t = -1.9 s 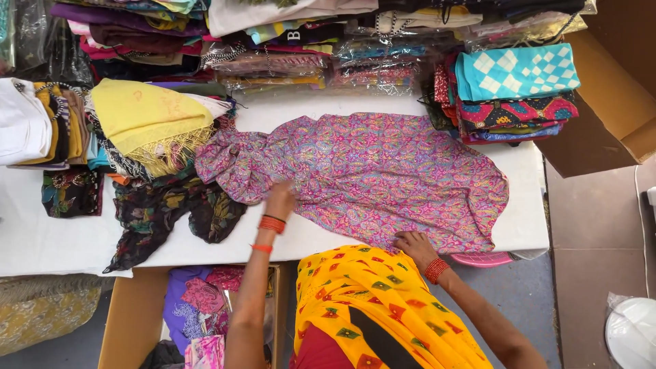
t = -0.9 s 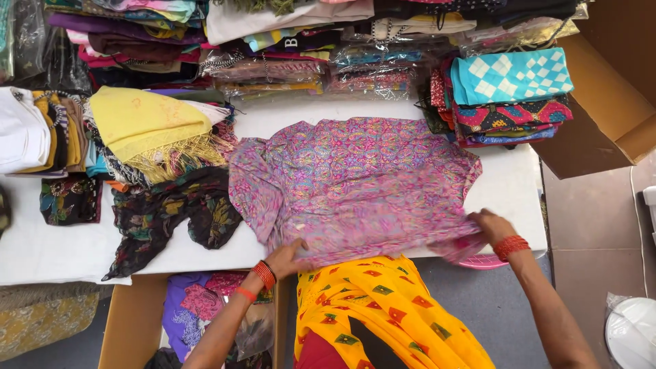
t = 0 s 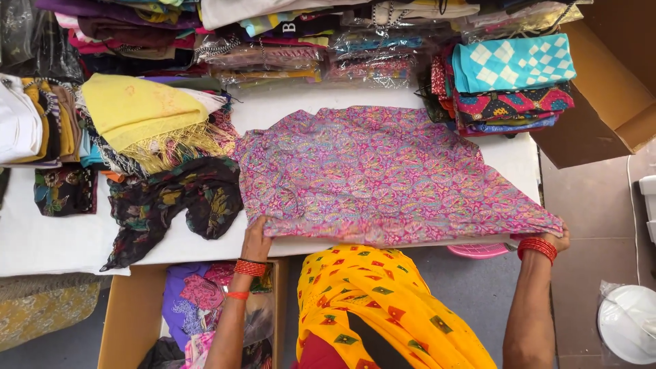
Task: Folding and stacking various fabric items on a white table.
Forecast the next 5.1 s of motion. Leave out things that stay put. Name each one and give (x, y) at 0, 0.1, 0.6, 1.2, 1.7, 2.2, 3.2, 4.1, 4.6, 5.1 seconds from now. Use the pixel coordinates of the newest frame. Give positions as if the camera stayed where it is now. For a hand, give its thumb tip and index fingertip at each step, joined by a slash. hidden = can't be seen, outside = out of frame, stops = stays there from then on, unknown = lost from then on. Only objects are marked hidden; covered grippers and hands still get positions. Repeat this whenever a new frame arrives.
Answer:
pink and purple paisley scarf: (377, 178) (376, 177) (375, 183) (372, 176) (376, 173) (394, 181) (401, 201) (376, 180) (235, 150) (207, 110)
left hand: (265, 237)/(270, 221) (270, 242)/(272, 228) (287, 275)/(305, 268) (313, 182)/(318, 169) (329, 144)/(322, 116) (326, 144)/(326, 114) (345, 144)/(324, 120) (290, 99)/(295, 104) outside outside
right hand: (556, 217)/(563, 213) (557, 220)/(563, 216) (556, 241)/(564, 237) (371, 236)/(368, 225) (378, 244)/(378, 239) (453, 287)/(453, 285) (445, 293)/(430, 283) (489, 216)/(479, 203) (455, 130)/(451, 126) (441, 112)/(435, 94)

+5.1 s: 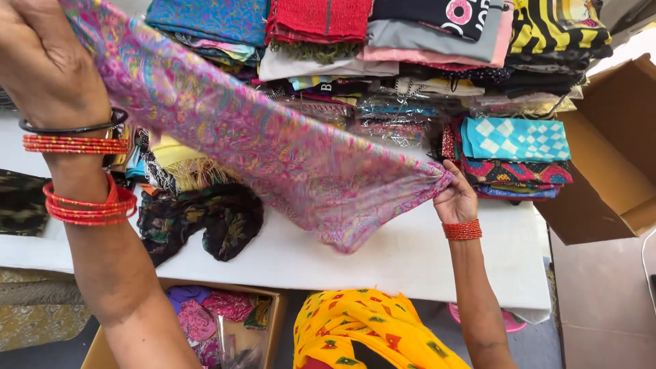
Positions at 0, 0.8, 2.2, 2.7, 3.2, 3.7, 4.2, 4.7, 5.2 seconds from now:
pink and purple paisley scarf: (272, 149) (192, 148) (356, 245) (358, 240) (352, 238) (366, 227) (361, 233) (340, 242) (341, 247)
left hand: (27, 10)/(47, 55) (188, 312)/(195, 290) (320, 300)/(321, 289) (337, 248)/(337, 235) (325, 298)/(324, 294) (356, 247)/(360, 212) (349, 269)/(349, 262) (367, 289)/(369, 284) (362, 293)/(363, 281)
right hand: (453, 175)/(448, 160) (398, 88)/(394, 75) (502, 282)/(511, 281) (357, 231)/(357, 219) (399, 169)/(399, 174) (358, 253)/(352, 249) (404, 203)/(413, 191) (366, 263)/(355, 253) (369, 248)/(366, 224)

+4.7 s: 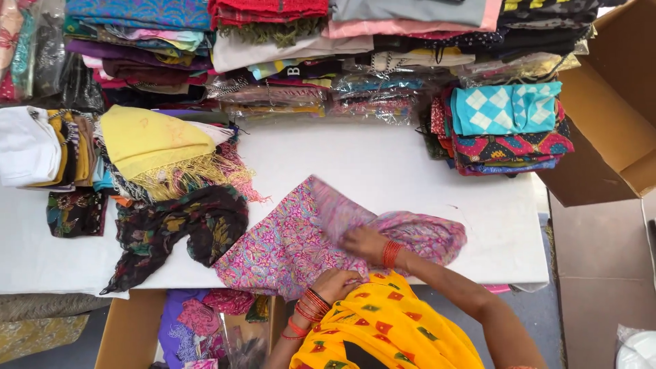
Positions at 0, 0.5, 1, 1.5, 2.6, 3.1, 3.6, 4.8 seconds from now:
pink and purple paisley scarf: (326, 238) (328, 243) (333, 228) (324, 218) (310, 226) (313, 224) (312, 229) (302, 232)
left hand: (358, 286)/(359, 279) (354, 290)/(354, 276) (353, 295)/(354, 283) (268, 278)/(275, 269) (143, 290)/(143, 276) (199, 259)/(197, 252) (198, 288)/(195, 269) outside/(210, 368)
right hand: (355, 255)/(343, 246) (358, 239)/(352, 214) (396, 136)/(399, 140) (383, 152)/(386, 139) (355, 179)/(352, 181) (349, 191)/(343, 168) (356, 194)/(357, 194) (335, 198)/(332, 195)

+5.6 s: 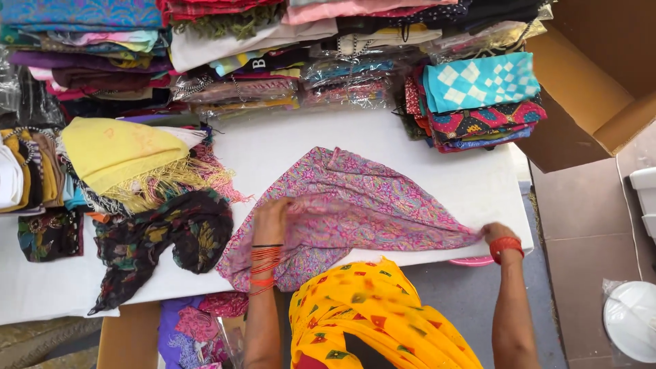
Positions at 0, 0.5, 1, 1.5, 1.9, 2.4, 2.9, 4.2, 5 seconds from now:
pink and purple paisley scarf: (343, 210) (332, 211) (327, 210) (331, 213) (327, 212) (320, 222) (307, 218) (274, 224) (302, 221)
left hand: (283, 206)/(288, 199) (300, 246)/(306, 231) (280, 241)/(281, 231) (359, 269)/(369, 254) (327, 232)/(336, 222) (326, 215)/(330, 212) (244, 189)/(246, 180) (288, 188)/(303, 182) (283, 190)/(289, 182)
right hand: (486, 231)/(477, 229) (356, 159)/(356, 146) (354, 158)/(358, 155) (357, 166)/(363, 159) (342, 170)/(345, 167) (323, 198)/(318, 196) (384, 214)/(383, 198) (331, 231)/(330, 210) (369, 189)/(360, 187)

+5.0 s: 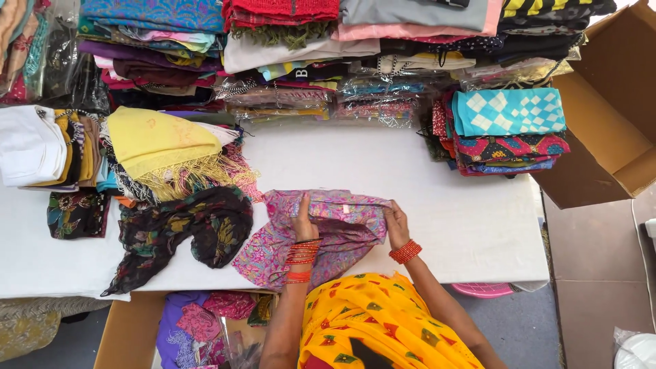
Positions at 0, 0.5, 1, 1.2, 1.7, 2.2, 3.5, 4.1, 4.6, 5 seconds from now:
pink and purple paisley scarf: (318, 231) (324, 232) (316, 228) (317, 228) (320, 230) (321, 231) (329, 220) (348, 223) stops
left hand: (302, 199)/(308, 193) (317, 206)/(315, 202) (316, 217)/(334, 209) (320, 212)/(338, 208) (313, 209)/(331, 206) (386, 231)/(385, 212) (392, 238)/(401, 229) (336, 248)/(334, 237) (307, 242)/(302, 233) (323, 237)/(322, 236)
right hand: (386, 206)/(377, 204) (390, 195)/(378, 195) (367, 185)/(351, 187) (364, 187)/(348, 188) (376, 189)/(362, 191) (401, 207)/(404, 193) (394, 247)/(383, 222) (467, 217)/(466, 207) (477, 205)/(481, 204) (444, 201)/(436, 188)

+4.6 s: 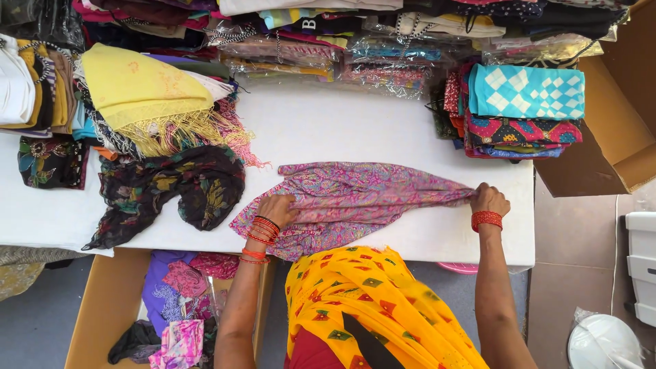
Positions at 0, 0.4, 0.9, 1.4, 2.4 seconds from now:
left hand: (298, 213)/(295, 203) (318, 210)/(317, 209) (324, 215)/(325, 204) (319, 205)/(320, 201) (307, 163)/(302, 166)
right hand: (475, 194)/(479, 193) (443, 186)/(438, 171) (337, 218)/(327, 202) (340, 208)/(336, 196) (338, 224)/(333, 219)

